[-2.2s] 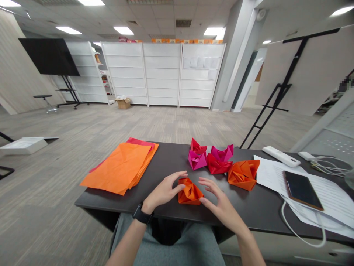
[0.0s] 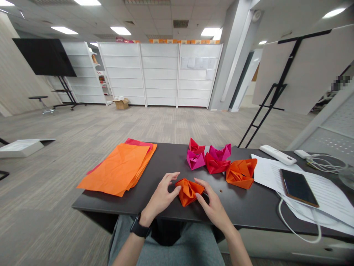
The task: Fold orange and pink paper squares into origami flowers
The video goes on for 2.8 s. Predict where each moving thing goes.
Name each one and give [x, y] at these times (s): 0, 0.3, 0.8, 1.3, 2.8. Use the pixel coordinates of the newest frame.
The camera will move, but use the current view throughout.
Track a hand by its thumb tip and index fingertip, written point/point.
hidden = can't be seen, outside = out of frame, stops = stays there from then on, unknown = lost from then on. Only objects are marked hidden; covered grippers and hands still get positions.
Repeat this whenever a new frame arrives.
small orange origami flower: [189, 192] [189, 192] [197, 179] [200, 174] [202, 173]
left hand: [179, 186]/[181, 174] [175, 185]/[174, 175] [173, 187]/[171, 178] [172, 188]/[171, 178] [187, 171]/[199, 163]
right hand: [197, 193]/[194, 181] [198, 192]/[195, 182] [203, 181]/[203, 174] [205, 177]/[208, 169] [210, 175]/[210, 167]

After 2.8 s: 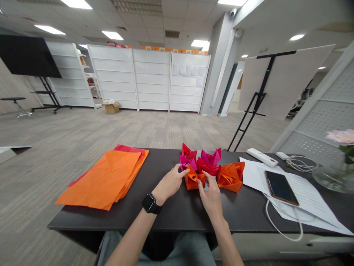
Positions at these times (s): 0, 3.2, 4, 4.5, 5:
orange paper sheet: [102, 180] [156, 224] [159, 222] [160, 225] [161, 214]
left hand: [179, 177]/[191, 169] [153, 259]/[160, 239] [135, 230]/[144, 221] [138, 234]/[143, 224] [133, 222]/[134, 219]
right hand: [202, 180]/[202, 172] [170, 220]/[165, 217] [183, 217]/[173, 211] [186, 235]/[184, 234] [189, 220]/[184, 223]

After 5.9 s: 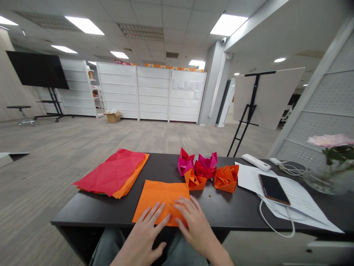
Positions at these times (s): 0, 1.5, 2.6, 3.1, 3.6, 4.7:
orange paper sheet: [163, 202] [157, 207] [159, 214] [163, 218] [166, 203] [164, 201]
left hand: [159, 242]/[173, 215] [141, 254]/[161, 220] [143, 243]/[158, 228] [142, 230]/[158, 223] [149, 207]/[149, 210] [143, 226]/[157, 209]
right hand: [178, 218]/[172, 208] [201, 179]/[198, 175] [179, 229]/[172, 205] [186, 255]/[169, 218] [180, 205]/[176, 208] [182, 228]/[176, 206]

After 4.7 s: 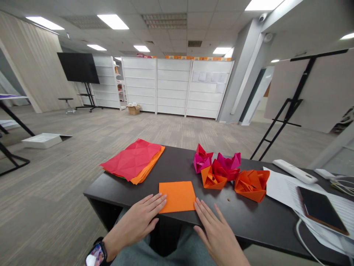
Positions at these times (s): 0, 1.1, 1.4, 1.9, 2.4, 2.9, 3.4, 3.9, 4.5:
orange paper sheet: [177, 197] [175, 200] [178, 197] [186, 199] [185, 205] [181, 195] [179, 191] [179, 194] [175, 189]
left hand: [156, 216]/[170, 203] [157, 217]/[162, 213] [158, 208]/[157, 192] [160, 212]/[170, 212] [167, 224]/[179, 216] [171, 212]/[177, 211] [170, 206]/[174, 200] [164, 218]/[170, 211] [163, 215]/[168, 206]
right hand: [194, 227]/[190, 204] [189, 207]/[190, 187] [191, 203]/[189, 198] [206, 206]/[207, 187] [207, 227]/[197, 211] [193, 223]/[186, 217] [198, 207]/[192, 206] [191, 219]/[188, 222] [191, 200]/[191, 201]

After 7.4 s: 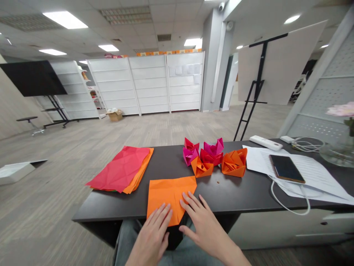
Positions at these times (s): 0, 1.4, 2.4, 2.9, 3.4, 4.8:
orange paper sheet: [170, 197] [175, 195] [174, 193] [175, 194] [175, 192] [175, 191]
left hand: [158, 231]/[173, 212] [171, 199]/[175, 188] [175, 219]/[176, 217] [162, 210]/[170, 192] [166, 198]/[167, 199] [169, 194]/[174, 195]
right hand: [181, 229]/[178, 203] [180, 226]/[176, 200] [182, 221]/[176, 202] [184, 220]/[176, 204] [185, 218]/[174, 201] [184, 225]/[176, 196]

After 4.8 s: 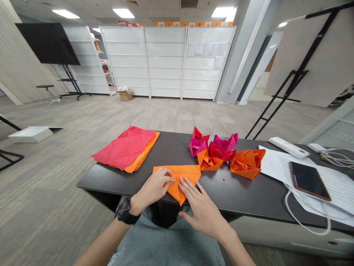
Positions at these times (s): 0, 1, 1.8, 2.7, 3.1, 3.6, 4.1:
left hand: [171, 181]/[176, 184] [169, 210]/[180, 199] [158, 204]/[169, 207] [174, 183]/[178, 180] [175, 183]/[177, 183] [174, 193]/[180, 185] [174, 194]/[179, 184]
right hand: [182, 214]/[178, 185] [183, 213]/[175, 188] [184, 213]/[176, 199] [188, 215]/[176, 197] [187, 216]/[175, 200] [187, 194]/[181, 180] [185, 184]/[181, 179]

